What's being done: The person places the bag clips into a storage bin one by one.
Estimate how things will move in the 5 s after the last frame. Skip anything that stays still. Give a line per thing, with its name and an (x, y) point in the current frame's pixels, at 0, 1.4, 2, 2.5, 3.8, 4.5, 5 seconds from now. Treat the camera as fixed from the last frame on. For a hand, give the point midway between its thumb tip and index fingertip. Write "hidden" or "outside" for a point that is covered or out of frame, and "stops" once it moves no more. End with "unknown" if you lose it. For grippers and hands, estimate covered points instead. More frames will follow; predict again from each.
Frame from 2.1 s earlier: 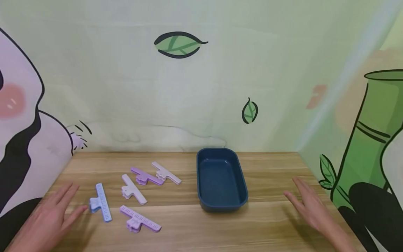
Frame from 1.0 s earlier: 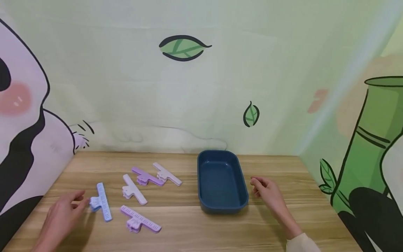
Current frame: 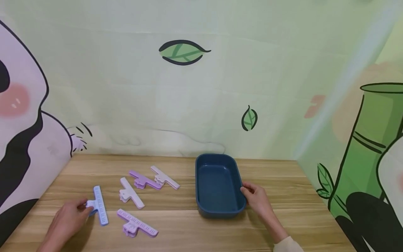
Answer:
light blue bag clip: (99, 205) (97, 204) (99, 197) (101, 191) (90, 166) (98, 166) (115, 165)
left hand: (96, 198) (99, 194) (99, 187) (102, 180) (92, 160) (100, 158) (117, 157)

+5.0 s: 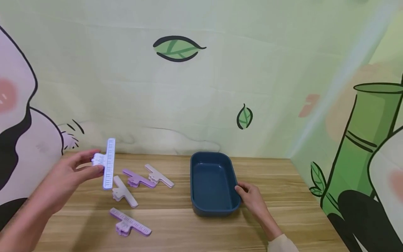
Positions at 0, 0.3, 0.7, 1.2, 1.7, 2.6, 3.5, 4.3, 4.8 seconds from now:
light blue bag clip: (108, 163) (116, 161) (130, 162) (148, 165) (169, 167) (198, 172) (218, 180) (223, 183) (222, 185)
left hand: (109, 155) (117, 153) (130, 153) (147, 157) (166, 159) (194, 165) (213, 171) (218, 173) (218, 175)

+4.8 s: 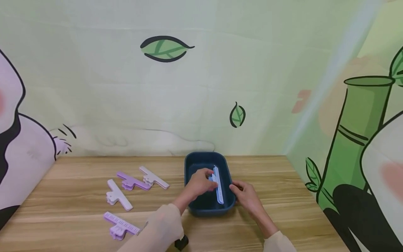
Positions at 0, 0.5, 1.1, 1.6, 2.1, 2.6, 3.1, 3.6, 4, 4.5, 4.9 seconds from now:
left hand: (213, 174) (216, 175) (217, 176) (215, 174) (210, 168) (196, 165) (172, 163) (152, 164) (135, 165) (113, 164) (101, 167)

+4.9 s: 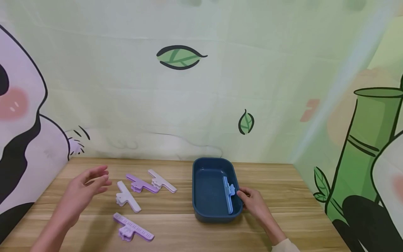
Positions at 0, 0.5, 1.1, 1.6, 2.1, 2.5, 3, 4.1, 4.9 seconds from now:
white bag clip: (127, 197) (127, 197) (127, 197) (127, 197) (129, 196) (129, 196) (129, 196) (122, 187) (118, 175)
left hand: (113, 168) (112, 170) (117, 180) (119, 186) (126, 188) (128, 190) (128, 190) (121, 182) (117, 171)

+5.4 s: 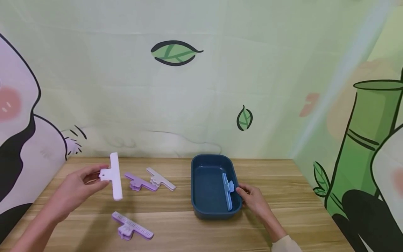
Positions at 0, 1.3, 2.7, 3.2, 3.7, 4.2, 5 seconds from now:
white bag clip: (114, 176) (148, 174) (188, 179) (199, 180) (211, 181) (217, 180) (218, 186)
left hand: (115, 170) (147, 168) (185, 172) (195, 173) (206, 174) (212, 172) (214, 177)

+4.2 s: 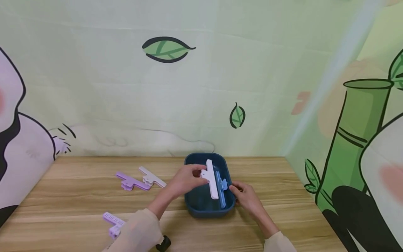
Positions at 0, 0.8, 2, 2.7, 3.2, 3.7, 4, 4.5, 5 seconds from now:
white bag clip: (211, 178) (212, 184) (213, 191) stops
left hand: (205, 171) (208, 176) (212, 176) (209, 168) (190, 164) (163, 160) (150, 160) (142, 163) (143, 166)

